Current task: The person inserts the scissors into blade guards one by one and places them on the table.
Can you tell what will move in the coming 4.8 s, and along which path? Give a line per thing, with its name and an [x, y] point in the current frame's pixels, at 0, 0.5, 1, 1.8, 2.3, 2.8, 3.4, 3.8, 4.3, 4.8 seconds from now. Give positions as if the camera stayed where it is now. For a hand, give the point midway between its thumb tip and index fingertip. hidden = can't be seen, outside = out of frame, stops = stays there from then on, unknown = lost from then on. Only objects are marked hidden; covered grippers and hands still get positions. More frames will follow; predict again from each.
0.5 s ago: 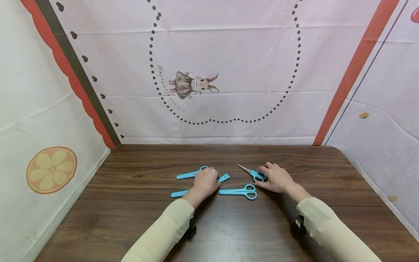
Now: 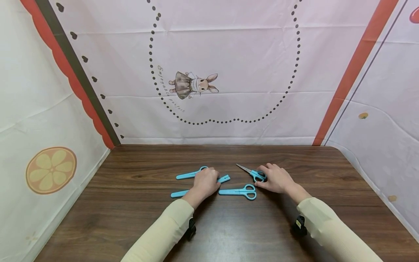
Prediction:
blue-handled scissors: [253, 172] [253, 173] [253, 173] [253, 173] [252, 173] [250, 174] [247, 175] [246, 174] [244, 176] [240, 179]
blue blade guard: [221, 180] [221, 179] [220, 180] [218, 179] [216, 177] [214, 177] [211, 176] [208, 177] [206, 177] [203, 178]
left hand: [216, 183] [215, 181] [215, 181] [213, 179] [210, 178] [209, 177] [205, 177] [202, 178] [200, 178] [198, 179]
right hand: [255, 178] [255, 178] [255, 179] [255, 178] [254, 178] [252, 178] [250, 180] [248, 179] [246, 181] [243, 184]

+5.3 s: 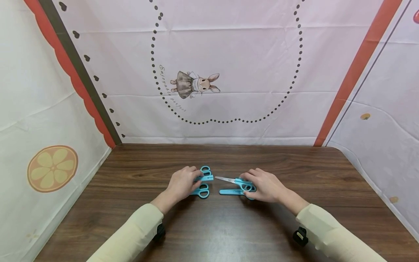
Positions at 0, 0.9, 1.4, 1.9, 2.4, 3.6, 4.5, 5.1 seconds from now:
blue blade guard: [204, 178] [207, 180] [208, 181] [209, 182] [211, 183] [213, 184] stops
left hand: [199, 180] [202, 181] [202, 182] stops

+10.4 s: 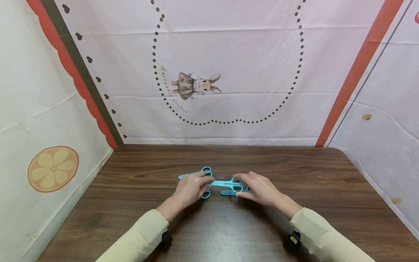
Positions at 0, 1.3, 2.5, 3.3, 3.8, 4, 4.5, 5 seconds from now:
blue-handled scissors: [229, 184] [231, 182] [234, 177] [236, 174] [238, 174] stops
blue blade guard: [218, 183] [219, 182] [222, 177] [224, 176] [226, 175] stops
left hand: [210, 184] [211, 184] [213, 179] [215, 177] [218, 177] stops
right hand: [232, 187] [235, 184] [237, 178] [240, 175] [241, 174] stops

